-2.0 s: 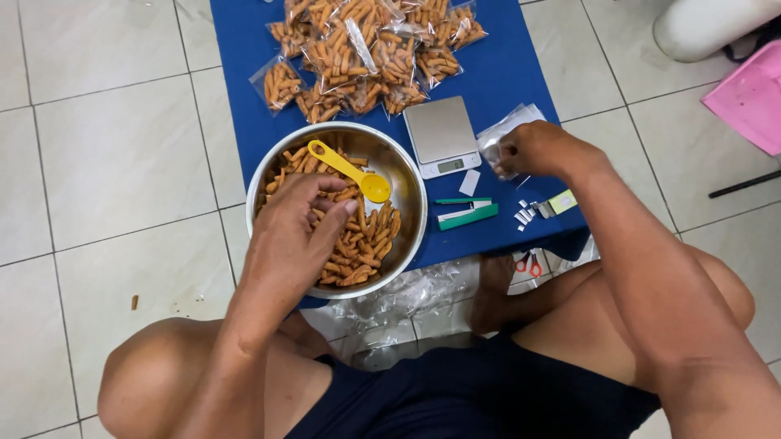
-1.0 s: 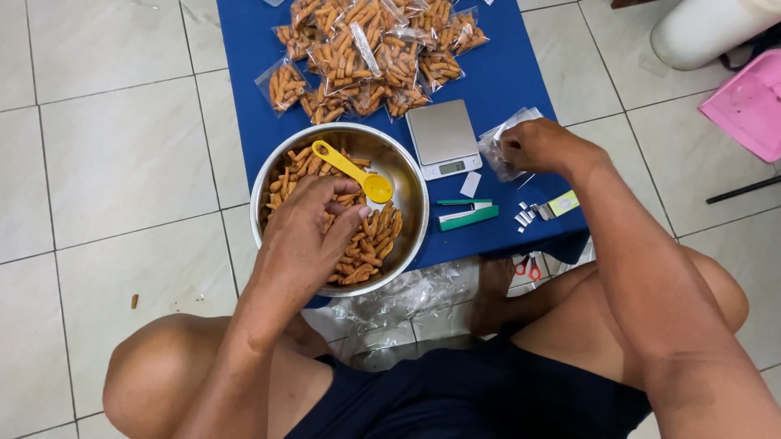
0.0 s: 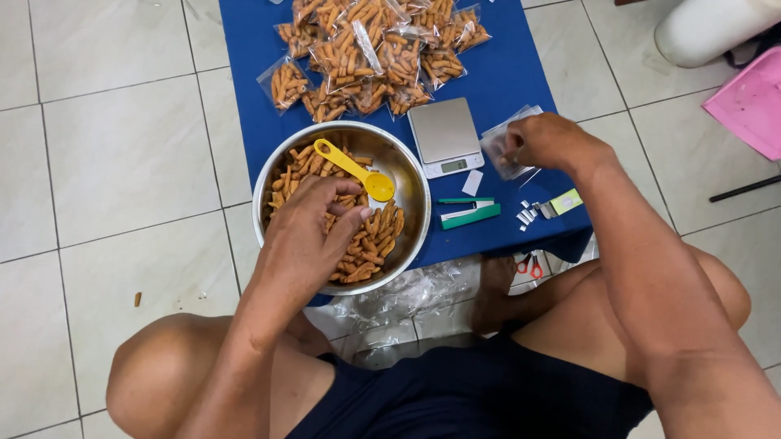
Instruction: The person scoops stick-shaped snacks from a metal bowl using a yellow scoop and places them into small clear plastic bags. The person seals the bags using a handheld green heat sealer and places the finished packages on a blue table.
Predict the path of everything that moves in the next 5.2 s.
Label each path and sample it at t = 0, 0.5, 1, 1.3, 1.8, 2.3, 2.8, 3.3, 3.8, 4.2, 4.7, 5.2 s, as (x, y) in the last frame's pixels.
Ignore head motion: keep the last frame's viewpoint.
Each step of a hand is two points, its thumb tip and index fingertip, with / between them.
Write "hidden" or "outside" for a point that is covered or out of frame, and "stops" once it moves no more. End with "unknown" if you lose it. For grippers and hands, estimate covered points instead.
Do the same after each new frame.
small clear plastic bag: (511, 140) (519, 141) (518, 139) (520, 138) (444, 147) (407, 176) (395, 184) (399, 177) (375, 193) (356, 175) (345, 197) (345, 184)
small clear plastic bag: hidden (519, 145) (518, 144) (520, 142) (473, 127) (530, 109) (519, 139) stops
left hand: (365, 205)/(360, 189) (361, 202)/(356, 184) (362, 203)/(356, 188) (360, 202)/(353, 185) (415, 193)/(396, 154) (371, 183)/(381, 195) (380, 190)/(377, 200) (395, 194)/(382, 207) (365, 189)/(370, 201) (333, 178)/(334, 187) (332, 178)/(327, 189) (322, 178)/(321, 188)
right hand: (518, 160)/(512, 154) (528, 139)/(545, 112) (530, 140)/(540, 127) (545, 139)/(546, 125) (487, 137)/(483, 116) (550, 102)/(545, 112) (543, 126)/(564, 114) (398, 192)/(406, 175) (374, 174)/(374, 170) (381, 197)/(349, 182) (354, 222)/(358, 220) (357, 213)/(340, 200)

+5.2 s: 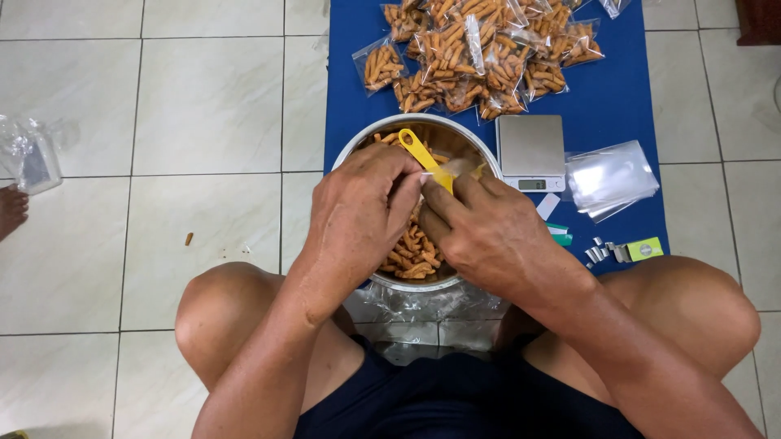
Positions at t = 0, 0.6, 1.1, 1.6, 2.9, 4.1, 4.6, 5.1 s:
yellow plastic scoop: (431, 165) (431, 165) (431, 165) (440, 174) (465, 239) (450, 210) (466, 193) (500, 148)
small clear plastic bag: (434, 183) (431, 224) (414, 205) (376, 188) (376, 177) (376, 176) (382, 195) (411, 231)
left hand: (418, 173)/(413, 183) (441, 246)/(453, 203) (429, 228)/(433, 195) (400, 202)/(396, 166) (396, 197)/(390, 162) (403, 196)/(394, 160) (407, 218)/(405, 175) (432, 260)/(438, 220)
right hand: (436, 213)/(422, 196) (454, 248)/(428, 240) (469, 155)/(460, 135) (438, 164)/(423, 168) (475, 228)/(467, 226) (456, 220)/(449, 203) (472, 201)/(462, 184) (517, 159)/(506, 137)

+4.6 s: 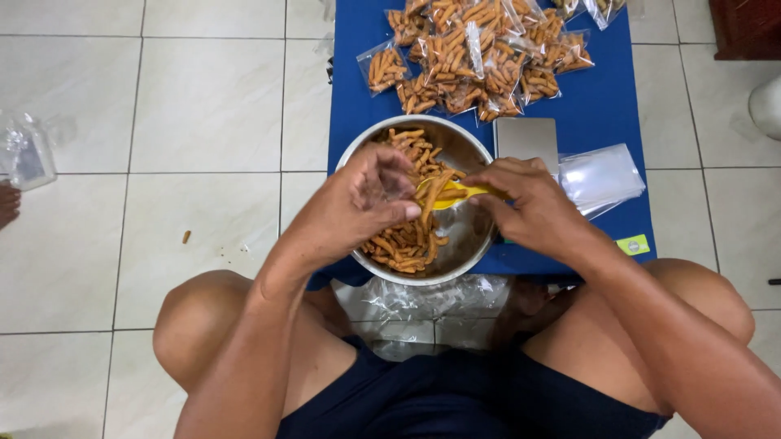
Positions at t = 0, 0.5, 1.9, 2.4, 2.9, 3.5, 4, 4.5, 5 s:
yellow plastic scoop: (466, 191) (502, 146) (454, 162) (447, 222) (447, 222) (491, 164) (467, 180) (470, 152) (464, 224)
small clear plastic bag: (390, 189) (417, 224) (398, 195) (397, 178) (380, 179) (392, 220) (412, 227) (416, 211) (419, 199)
left hand: (414, 210)/(412, 171) (437, 251)/(441, 214) (429, 219)/(428, 184) (431, 204)/(429, 170) (413, 205)/(410, 166) (414, 245)/(421, 209) (435, 256)/(457, 197) (428, 238)/(443, 193) (435, 233)/(447, 187)
right hand: (472, 198)/(463, 183) (517, 156)/(507, 136) (481, 170)/(475, 170) (458, 220)/(462, 221) (457, 223)/(441, 214) (507, 168)/(490, 150) (499, 156)/(471, 169) (491, 138)/(482, 139) (476, 201)/(483, 189)

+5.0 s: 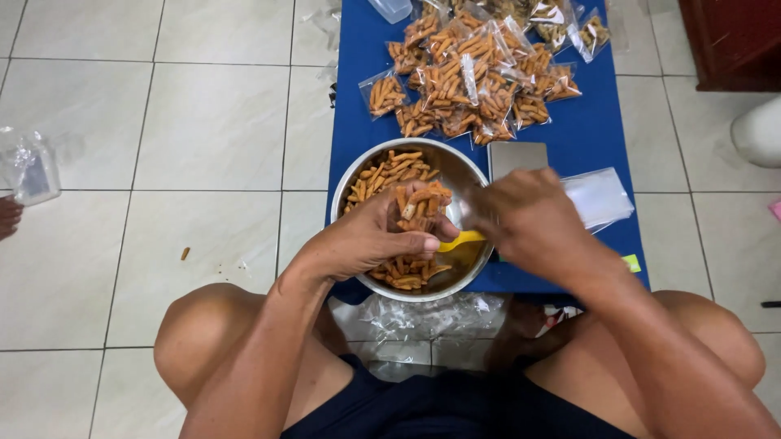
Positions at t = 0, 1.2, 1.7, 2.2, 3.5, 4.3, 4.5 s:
yellow plastic scoop: (464, 238) (501, 223) stops
small clear plastic bag: (421, 212) (467, 221) (460, 200) (470, 194) (468, 233) (452, 220) (413, 178)
left hand: (436, 245)/(448, 202) (477, 217)/(496, 205) (481, 226)/(482, 191) (481, 221)/(482, 184) (474, 222)/(478, 225) (465, 235)/(469, 223) (426, 192)/(431, 175)
right hand: (475, 216)/(482, 204) (484, 203)/(479, 174) (497, 180)/(492, 186) (489, 188)/(483, 157) (477, 210)/(478, 203) (481, 202)/(478, 202) (489, 192)/(483, 167)

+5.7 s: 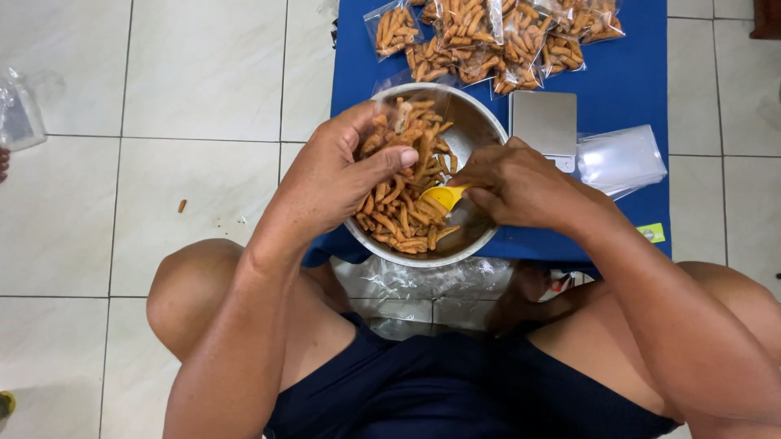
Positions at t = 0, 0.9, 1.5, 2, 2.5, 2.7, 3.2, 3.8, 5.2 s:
yellow plastic scoop: (455, 194) (509, 123) (482, 187) (532, 172) (519, 130) stops
small clear plastic bag: (390, 137) (427, 192) (434, 175) (455, 183) (475, 183) (483, 184) (484, 192) (483, 190) (490, 171)
left hand: (413, 147)/(418, 129) (447, 210)/(453, 185) (444, 205)/(445, 167) (470, 207)/(477, 176) (490, 196)/(493, 175) (494, 202)/(495, 185) (494, 206)/(496, 188) (498, 201)/(504, 181) (507, 186)/(501, 136)
right hand: (470, 191)/(449, 184) (509, 118)/(503, 114) (500, 184)/(488, 184) (554, 133)/(544, 118) (511, 209)/(502, 158) (513, 186)/(504, 156) (521, 191)/(509, 158) (520, 183)/(512, 172) (533, 158)/(528, 105)

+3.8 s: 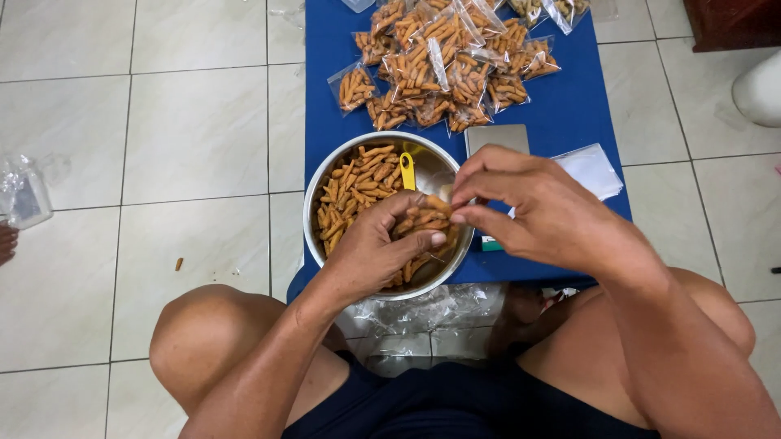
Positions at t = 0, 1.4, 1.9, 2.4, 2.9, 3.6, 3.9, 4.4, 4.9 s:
small clear plastic bag: (428, 223) (428, 207) (418, 218) (439, 237) (429, 223) (420, 227) (419, 234) (418, 244) (427, 212)
left hand: (443, 232)/(450, 213) (440, 219)/(436, 175) (404, 187)/(407, 188) (426, 203)/(439, 199) (422, 206)/(422, 184) (408, 206)/(407, 201) (411, 203)/(412, 207) (420, 217)/(409, 210) (419, 188)/(421, 183)
right hand: (457, 215)/(451, 205) (464, 192)/(451, 147) (430, 222)/(427, 171) (449, 194)/(439, 197) (443, 217)/(439, 187) (421, 207)/(419, 197) (422, 206)/(422, 206) (426, 203)/(429, 213) (445, 191)/(442, 189)

